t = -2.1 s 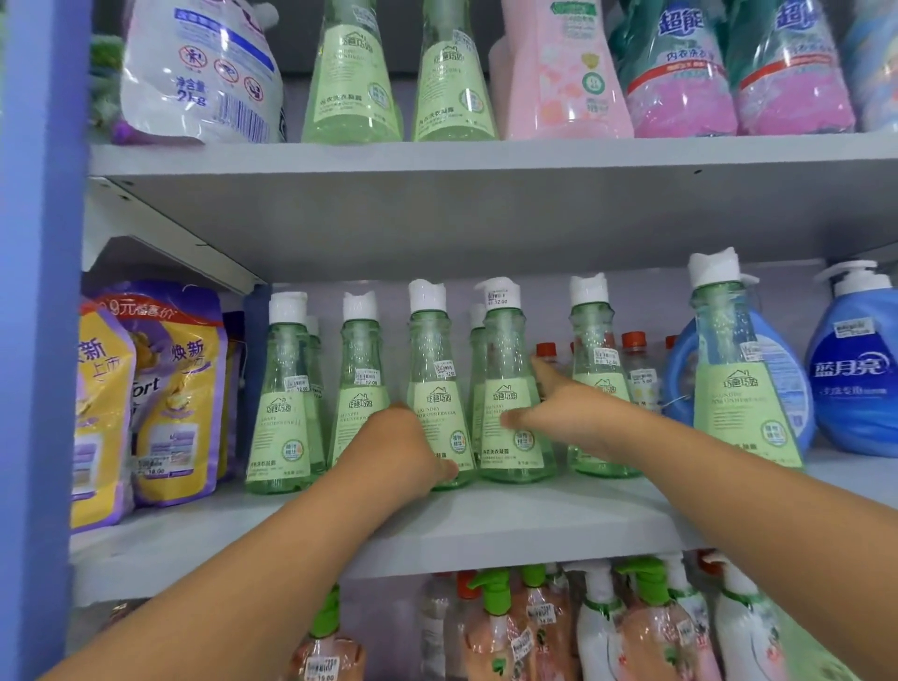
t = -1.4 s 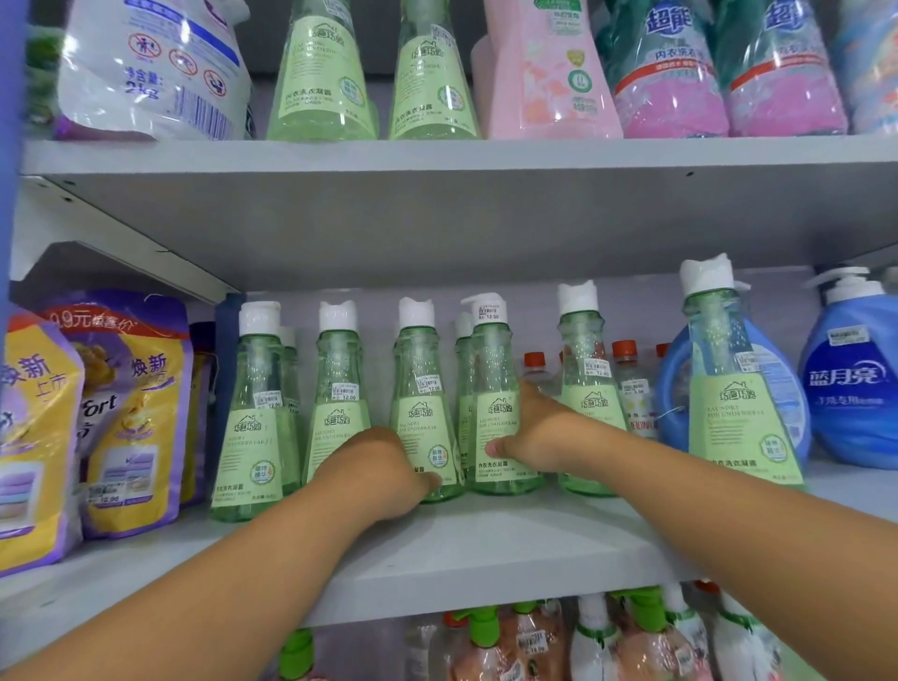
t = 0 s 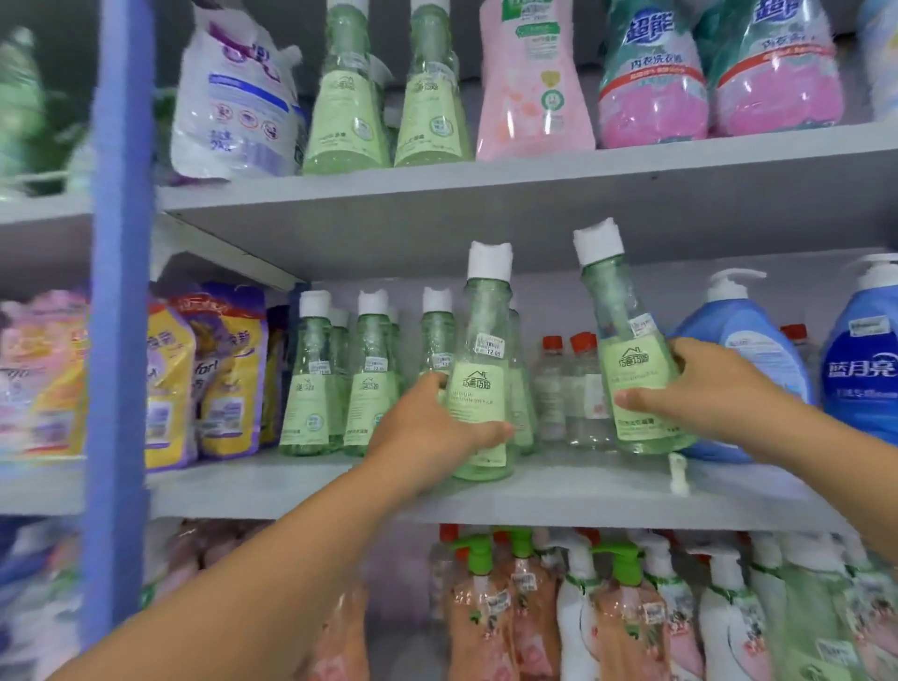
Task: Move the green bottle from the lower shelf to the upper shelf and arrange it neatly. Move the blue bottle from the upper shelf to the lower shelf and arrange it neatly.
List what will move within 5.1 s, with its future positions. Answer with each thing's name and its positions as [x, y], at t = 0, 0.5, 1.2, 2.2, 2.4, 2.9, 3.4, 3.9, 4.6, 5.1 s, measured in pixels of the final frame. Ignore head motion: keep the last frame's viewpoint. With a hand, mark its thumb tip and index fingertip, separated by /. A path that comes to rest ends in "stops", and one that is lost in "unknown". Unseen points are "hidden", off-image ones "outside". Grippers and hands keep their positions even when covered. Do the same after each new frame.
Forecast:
green bottle with white cap: [483, 374] [276, 379] [270, 385] [277, 381] stops
green bottle with white cap: [631, 351] [380, 375] [344, 384] [352, 380] [352, 380] [352, 380] [352, 380] [352, 380] [352, 380] hidden
blue pump detergent bottle: [741, 358] [741, 358] [741, 358] [741, 358] [741, 358] [750, 379] [786, 382] outside outside outside
blue pump detergent bottle: [866, 365] [866, 365] [866, 365] [866, 365] [866, 365] [887, 377] outside outside outside outside
left hand: [521, 427]/[468, 389] [304, 422]/[271, 401] [290, 421]/[268, 406] [506, 413]/[454, 355] [738, 401]/[649, 356] [758, 370]/[687, 369] [798, 346]/[765, 382] outside/[870, 396] outside outside
right hand: [613, 399]/[636, 380] [340, 412]/[375, 391] [303, 440]/[331, 421] [630, 372]/[672, 327] [886, 388]/outside outside outside outside outside outside

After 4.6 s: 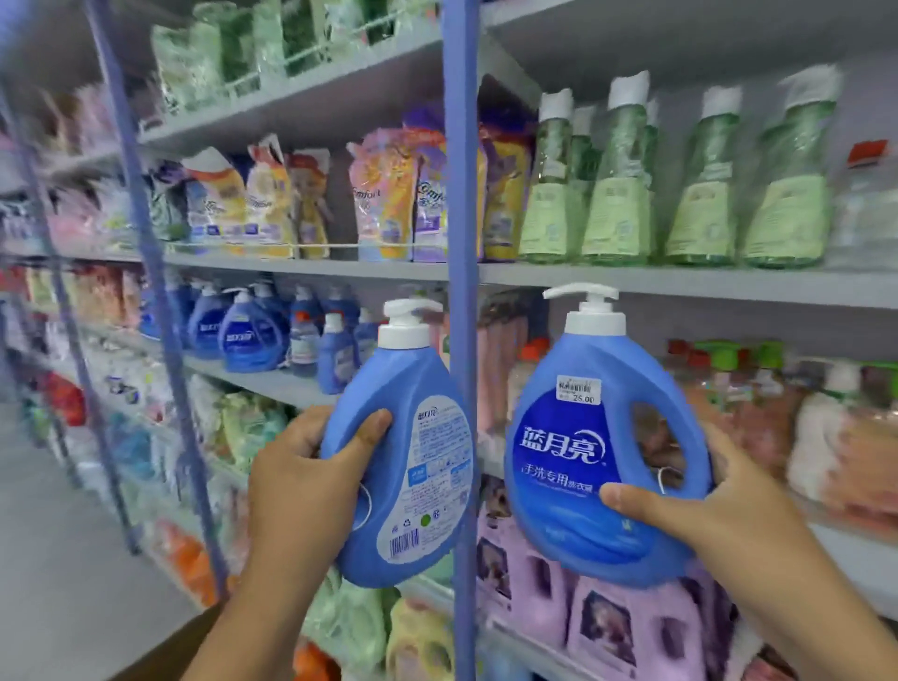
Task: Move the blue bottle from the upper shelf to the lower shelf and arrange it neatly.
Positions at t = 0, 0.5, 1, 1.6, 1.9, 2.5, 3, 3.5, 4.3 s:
blue pump detergent bottle: [403, 456] [242, 436] [272, 373] [309, 354] stops
blue pump detergent bottle: [606, 452] [381, 426] [374, 376] [386, 371] stops
left hand: [377, 416]/[375, 432] [224, 402]/[219, 409] [261, 350]/[257, 362] [283, 337]/[278, 350] [276, 339]/[280, 341] [194, 308]/[188, 304] [203, 311]/[206, 302] [191, 313]/[198, 302] [198, 313]/[209, 303]
right hand: [606, 504]/[630, 433] [350, 447]/[379, 421] [345, 385]/[365, 372] [338, 372]/[359, 365] [324, 353]/[341, 332] [207, 326]/[241, 303] [216, 314]/[247, 303] [225, 311]/[256, 306] [243, 309]/[273, 305]

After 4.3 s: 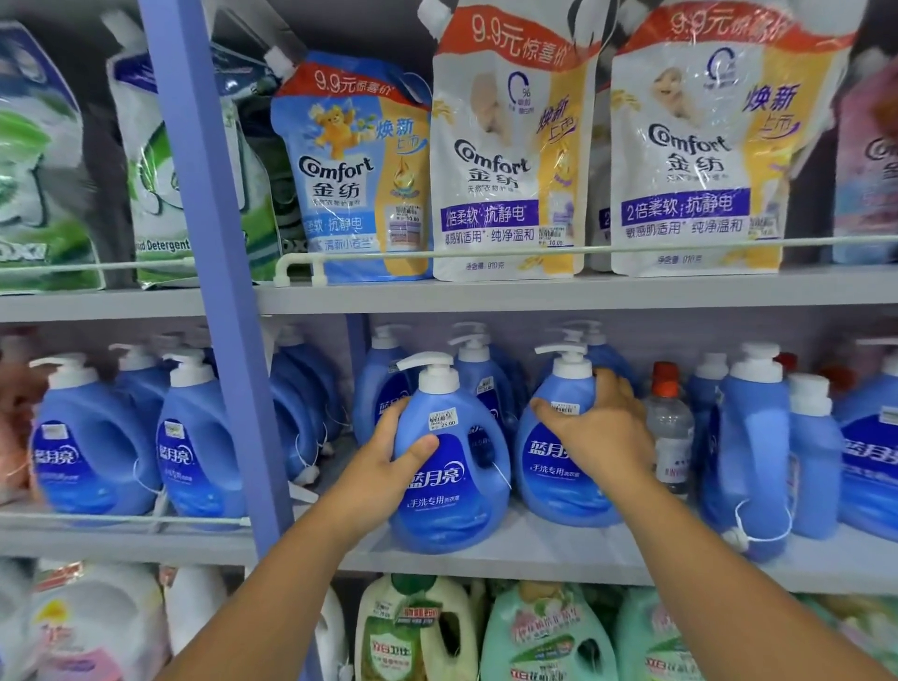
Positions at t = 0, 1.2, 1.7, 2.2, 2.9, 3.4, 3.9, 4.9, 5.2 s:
blue pump detergent bottle: [448, 463] [505, 452] [504, 449] [505, 447] [508, 451] [506, 451] [482, 449] [410, 427] [413, 425]
blue pump detergent bottle: [572, 447] [598, 431] stops
blue pump detergent bottle: [386, 386] [403, 397] [403, 392] [412, 383] [385, 355] [385, 355] hidden hidden hidden
blue pump detergent bottle: [481, 393] [481, 393] [481, 393] [481, 393] [466, 406] [423, 422] [406, 408] [422, 376] [422, 376]
blue pump detergent bottle: [489, 363] [489, 363] [489, 363] [489, 363] [489, 363] [489, 363] [489, 363] [489, 392] [489, 403]
left hand: [434, 432]/[426, 398] [390, 419]/[380, 405] [383, 412]/[375, 398] [408, 427]/[375, 402] [459, 418]/[453, 394] [407, 438]/[389, 390] [381, 424]/[364, 396] [411, 467]/[350, 403] [407, 467]/[346, 405]
right hand: [534, 397]/[586, 375] [463, 423]/[508, 363] [464, 414]/[507, 360] [466, 411]/[514, 357] [476, 448]/[522, 377] [467, 468]/[528, 384] [454, 465]/[507, 381] [454, 363]/[484, 351] [453, 359]/[479, 366]

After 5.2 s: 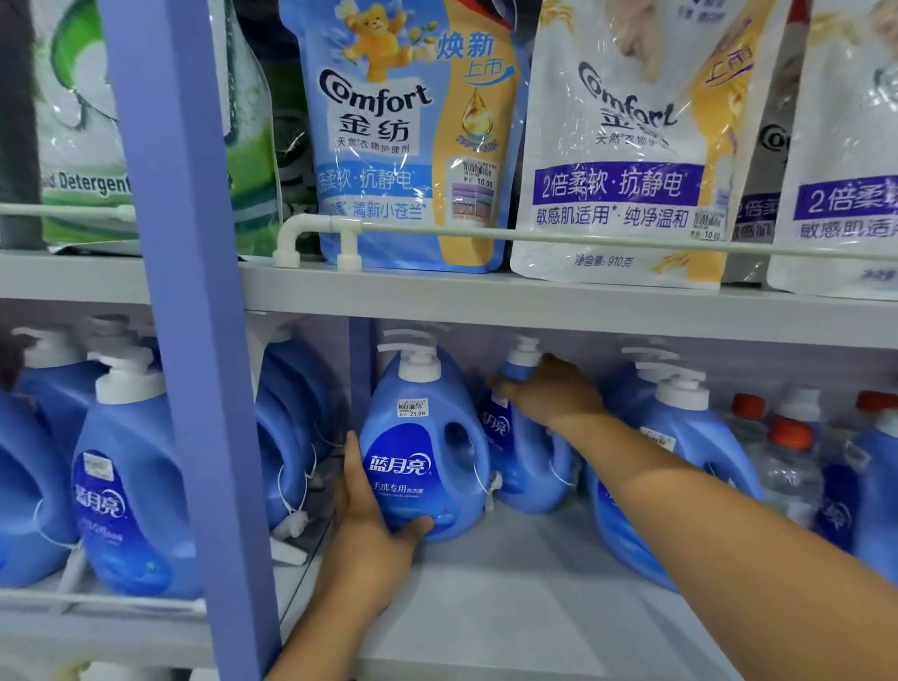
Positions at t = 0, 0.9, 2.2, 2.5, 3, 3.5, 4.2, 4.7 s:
blue pump detergent bottle: [424, 449] [430, 411] stops
blue pump detergent bottle: [676, 484] [676, 484] [676, 484] [619, 484] [529, 426] [523, 413] [524, 399] [524, 399]
blue pump detergent bottle: [528, 433] [466, 525] [422, 490] [417, 492] [414, 486] [409, 489] [394, 467] [405, 493]
blue pump detergent bottle: [631, 397] [631, 397] [631, 397] [631, 397] [631, 397] [631, 397] [631, 397] [646, 463]
left hand: [428, 517]/[350, 430] [403, 502]/[374, 457] [425, 509]/[354, 444] [419, 495]/[340, 445] [420, 501]/[346, 447] [420, 504]/[354, 455] [405, 485]/[339, 436] [415, 509]/[351, 460]
right hand: [488, 375]/[516, 385] [461, 466]/[468, 428] [681, 453]/[720, 417] [618, 478]/[642, 415] [529, 411]/[551, 374] [533, 403]/[550, 361] [542, 365]/[565, 329] [613, 431]/[633, 401]

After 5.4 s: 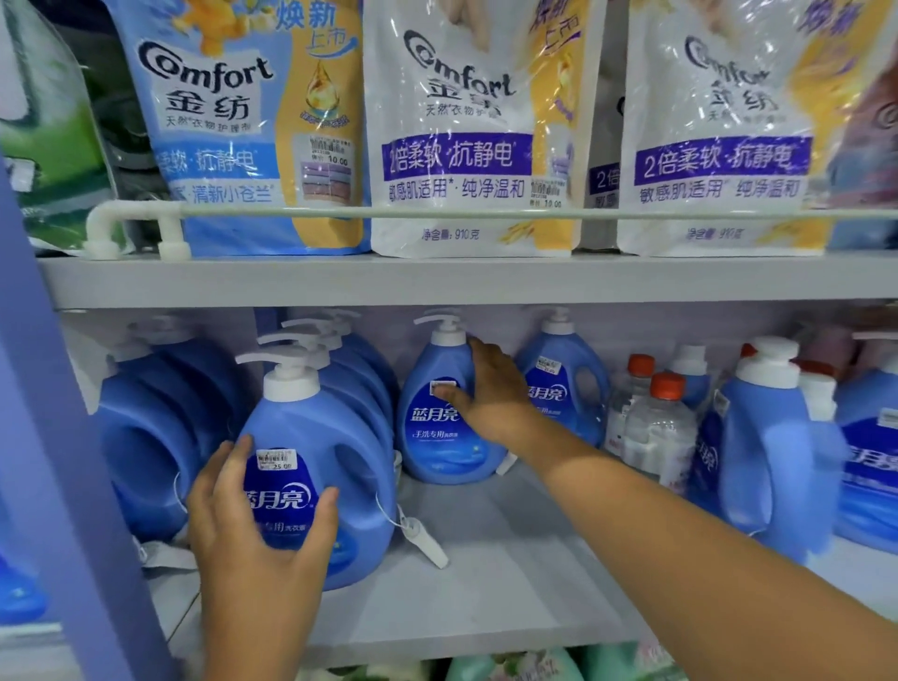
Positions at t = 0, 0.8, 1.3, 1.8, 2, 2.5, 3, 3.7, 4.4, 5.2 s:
blue pump detergent bottle: [758, 456] [767, 511] [512, 467] [472, 432] [470, 433] [470, 436] [498, 392] stops
blue pump detergent bottle: [867, 452] [867, 452] [867, 452] [867, 452] [867, 452] [867, 452] [867, 452] [867, 452] [867, 452] outside
blue pump detergent bottle: [450, 410] [460, 364] [460, 364] [460, 364] [460, 364] hidden hidden hidden hidden hidden
blue pump detergent bottle: [563, 379] [563, 379] [563, 379] [557, 394] [563, 396] [576, 430] [598, 499] [485, 470] [475, 473] [475, 473]
small blue bottle with white cap: [825, 456] [825, 456] [825, 456] [825, 456] [825, 456] [825, 456] [825, 456] [825, 456] [825, 456] [785, 455]
left hand: [340, 493]/[254, 439] [771, 514]/[688, 415] [513, 467]/[470, 397] [471, 434]/[422, 387] [471, 435]/[422, 387] [474, 433]/[417, 391] [502, 465]/[479, 426] [491, 506]/[437, 412] [647, 566]/[648, 524] [824, 497]/[762, 480]
right hand: [436, 385]/[469, 340] [790, 498]/[765, 447] [601, 365]/[602, 341] [529, 375]/[563, 346] [533, 374]/[560, 353] [545, 381]/[578, 365] [574, 466]/[562, 400] [633, 431]/[644, 380] [668, 465]/[674, 435] outside

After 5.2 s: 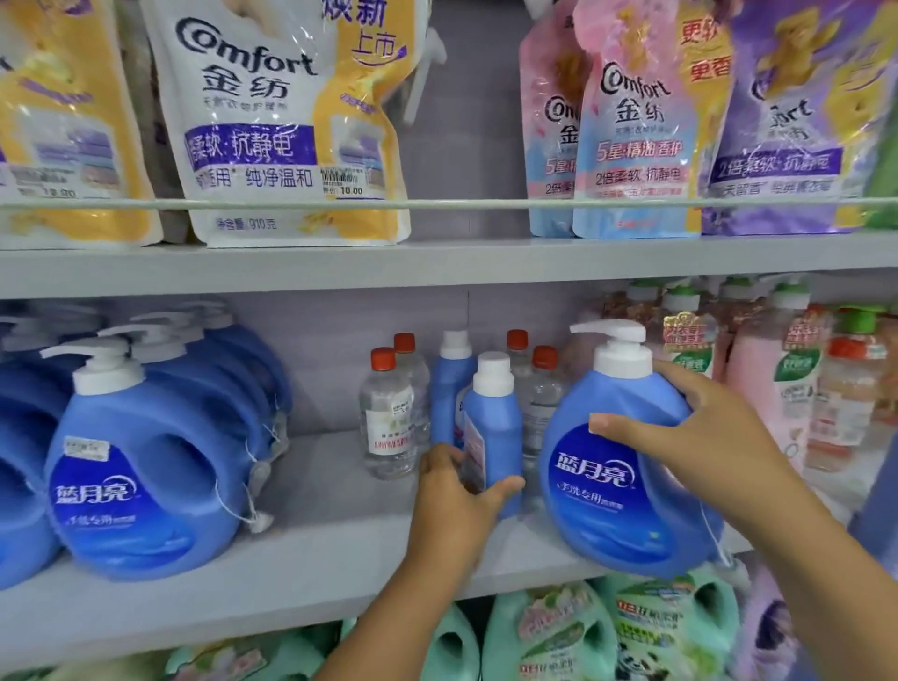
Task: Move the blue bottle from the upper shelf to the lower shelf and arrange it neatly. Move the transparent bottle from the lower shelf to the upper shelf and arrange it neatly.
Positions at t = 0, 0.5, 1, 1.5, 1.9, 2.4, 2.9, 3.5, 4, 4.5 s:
blue pump detergent bottle: [629, 463] [372, 469] [309, 454] [317, 456] stops
small blue bottle with white cap: [492, 438] [492, 411] [492, 411] [556, 450] [652, 452] [653, 453] [677, 444] stops
small blue bottle with white cap: [452, 390] [452, 390] [452, 390] [452, 390] [464, 384] [474, 437] [468, 487] stops
transparent bottle with red cap: [389, 416] [389, 416] [389, 416] [389, 416] [389, 416] [389, 416] [389, 416] [418, 388] [455, 374] [397, 374]
transparent bottle with red cap: [543, 400] [543, 400] [543, 400] [543, 400] [543, 400] [543, 400] [543, 400] [522, 413] [536, 403] [603, 389]
left hand: [518, 476]/[473, 463] [326, 510]/[299, 462] [296, 508]/[263, 447] [470, 434]/[471, 405] [482, 395]/[446, 379] [494, 435]/[450, 414] [412, 340]/[425, 330] [467, 395]/[418, 377] [470, 391]/[459, 361] [427, 405]/[395, 348]
right hand: [595, 419]/[618, 379] [323, 439]/[345, 381] [384, 389]/[404, 359] [551, 455]/[560, 424] [656, 463]/[671, 411] [668, 471]/[669, 423] [579, 406]/[591, 363] [498, 404]/[519, 383] [523, 425]/[530, 389] [566, 432]/[604, 352]

